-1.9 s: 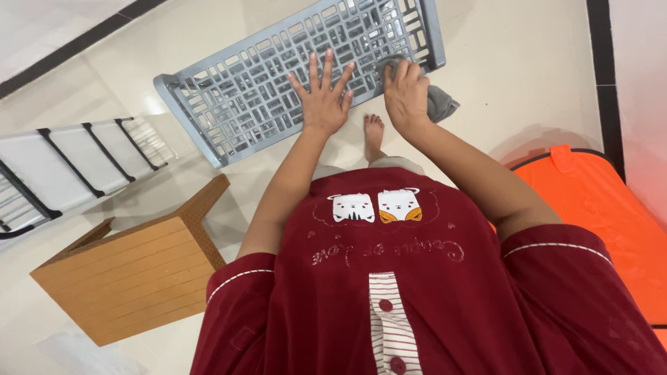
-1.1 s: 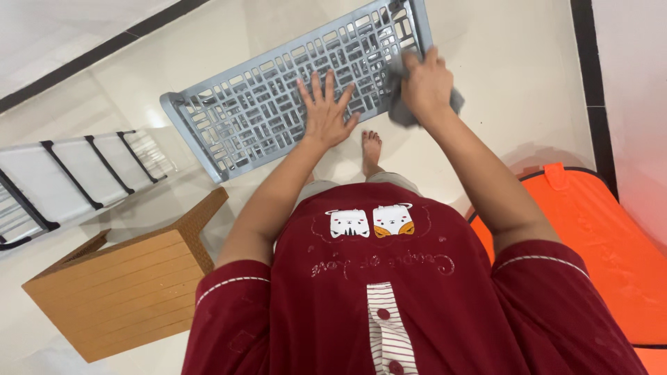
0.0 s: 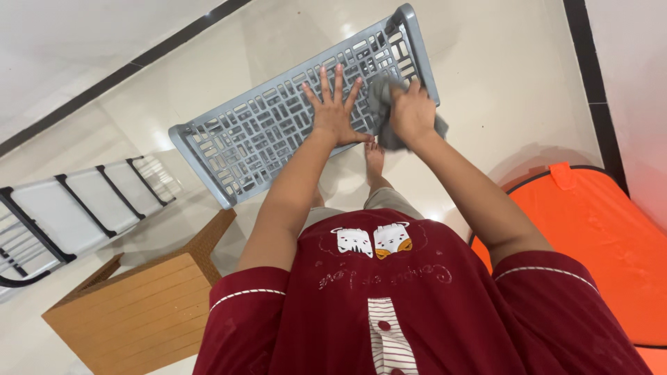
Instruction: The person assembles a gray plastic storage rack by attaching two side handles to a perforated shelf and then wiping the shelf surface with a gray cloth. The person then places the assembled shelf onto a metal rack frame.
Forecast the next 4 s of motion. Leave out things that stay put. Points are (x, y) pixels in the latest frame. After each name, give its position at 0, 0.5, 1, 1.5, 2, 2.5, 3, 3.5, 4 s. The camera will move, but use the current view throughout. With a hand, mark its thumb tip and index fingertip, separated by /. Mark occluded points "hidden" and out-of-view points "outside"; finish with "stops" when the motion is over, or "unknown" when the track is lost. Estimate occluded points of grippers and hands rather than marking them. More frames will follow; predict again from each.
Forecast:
gray cloth: (394, 112) (388, 122) (409, 156) (445, 88) (448, 72) (465, 69) (472, 41) (479, 104) (473, 98)
left hand: (371, 141)/(359, 79) (372, 142)/(357, 80) (375, 144)/(359, 82) (378, 145)/(363, 79) (377, 146)/(364, 80) (379, 148)/(369, 80) (380, 148)/(372, 81) (385, 144)/(373, 77) (386, 142)/(375, 75)
right hand: (400, 107)/(396, 92) (395, 109)/(394, 91) (407, 141)/(405, 128) (433, 54)/(416, 54) (438, 41)/(418, 39) (449, 70)/(429, 57) (443, 52)/(425, 43) (479, 93)/(462, 82) (433, 106)/(431, 91)

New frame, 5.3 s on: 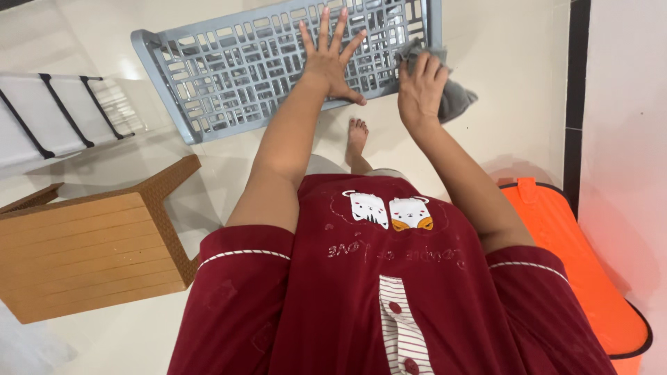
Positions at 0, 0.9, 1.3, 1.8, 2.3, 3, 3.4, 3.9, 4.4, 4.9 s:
gray cloth: (443, 85) (424, 98) (425, 96) (408, 88) (400, 81) (390, 85) (418, 108) (417, 83) (412, 71) (400, 81)
right hand: (412, 77)/(408, 61) (395, 88)/(392, 66) (392, 86)/(386, 73) (383, 63)/(392, 45) (381, 67)/(386, 51) (364, 73)/(366, 58) (406, 72)/(407, 69) (394, 55)/(395, 48) (384, 51)/(382, 46) (385, 61)/(383, 49)

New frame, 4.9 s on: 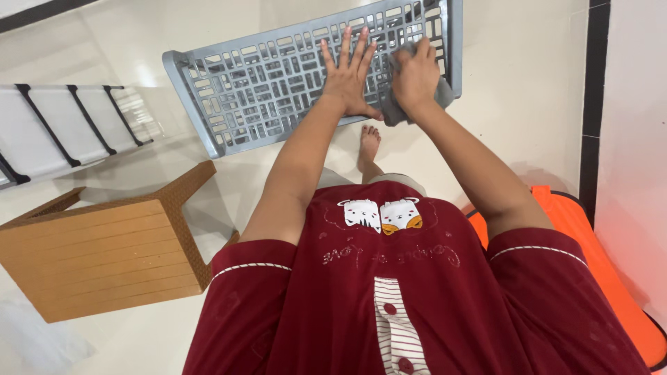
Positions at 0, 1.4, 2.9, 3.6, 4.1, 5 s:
gray cloth: (415, 90) (439, 93) (434, 105) (423, 104) (431, 96) (466, 103)
right hand: (399, 70)/(397, 59) (409, 75)/(405, 59) (416, 83)/(419, 67) (393, 104)/(388, 90) (405, 95)/(401, 70) (424, 98)/(431, 88)

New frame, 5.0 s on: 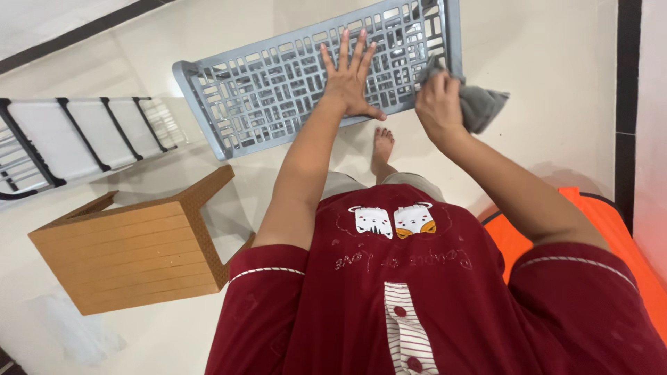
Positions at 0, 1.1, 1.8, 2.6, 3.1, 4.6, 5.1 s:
gray cloth: (469, 100) (509, 93) (419, 33) (286, 75) outside (271, 116) (345, 93)
gray plastic storage rack: (321, 81) (321, 81) (345, 61) (372, 62) (365, 57) (349, 79) (355, 73)
left hand: (382, 121)/(370, 44) (386, 118)/(371, 39) (248, 70)/(202, 53) (258, 69)/(231, 47) (253, 69)/(234, 46) (224, 80)/(220, 42) (233, 78)/(220, 51)
right hand: (427, 97)/(433, 87) (502, 78)/(495, 63) (417, 44)/outside (301, 85)/(287, 64) outside (288, 127)/(264, 110) (354, 105)/(345, 90)

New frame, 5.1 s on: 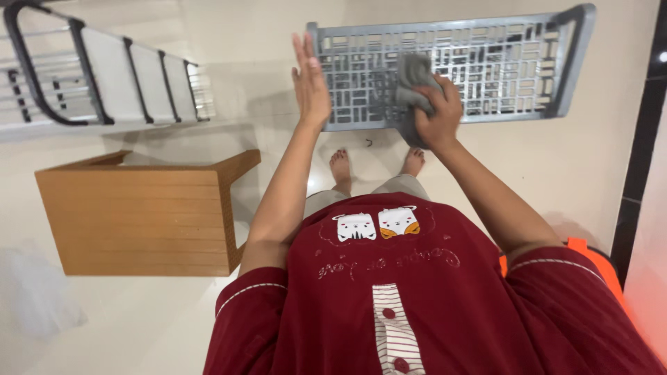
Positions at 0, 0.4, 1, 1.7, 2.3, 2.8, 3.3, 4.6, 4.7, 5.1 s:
gray cloth: (415, 94) (422, 93) (547, 85) (520, 26) (535, 74) (521, 82) (533, 107) (444, 7) outside (310, 31)
gray plastic storage rack: (442, 73) (436, 72) (399, 64) (399, 64) (399, 64) (399, 64) (399, 64) outside outside outside
left hand: (318, 59)/(304, 34) (330, 63)/(305, 36) (395, 86)/(388, 50) (471, 85)/(467, 47) (475, 89)/(472, 49) (475, 92)/(472, 52) (362, 75)/(337, 54) outside outside outside
right hand: (420, 107)/(417, 90) (434, 108)/(427, 98) (542, 96)/(581, 65) (521, 12)/outside (555, 53)/(554, 50) (525, 50)/(512, 45) (519, 90)/(528, 81) (444, 6)/outside (423, 13)/outside (317, 44)/(308, 23)

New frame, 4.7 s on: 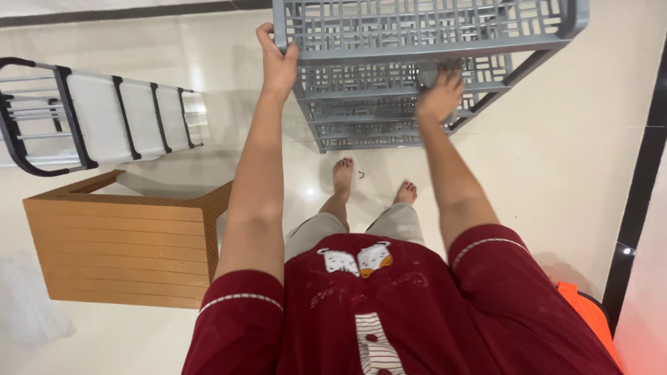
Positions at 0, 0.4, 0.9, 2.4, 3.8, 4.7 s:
gray cloth: (434, 75) (315, 104) (481, 87) (343, 96) (511, 48) (450, 121)
gray plastic storage rack: (409, 57) (412, 63) (401, 60) (412, 60) (411, 65) (420, 67)
left hand: (292, 47)/(274, 28) (296, 42)/(278, 24) (291, 42)/(274, 25) (299, 47)/(278, 25) (302, 47)/(285, 24) (312, 46)/(296, 24)
right hand: (423, 86)/(441, 68) (321, 115)/(314, 97) (465, 90)/(479, 72) (357, 111)/(340, 91) (512, 61)/(526, 36) (467, 119)/(482, 112)

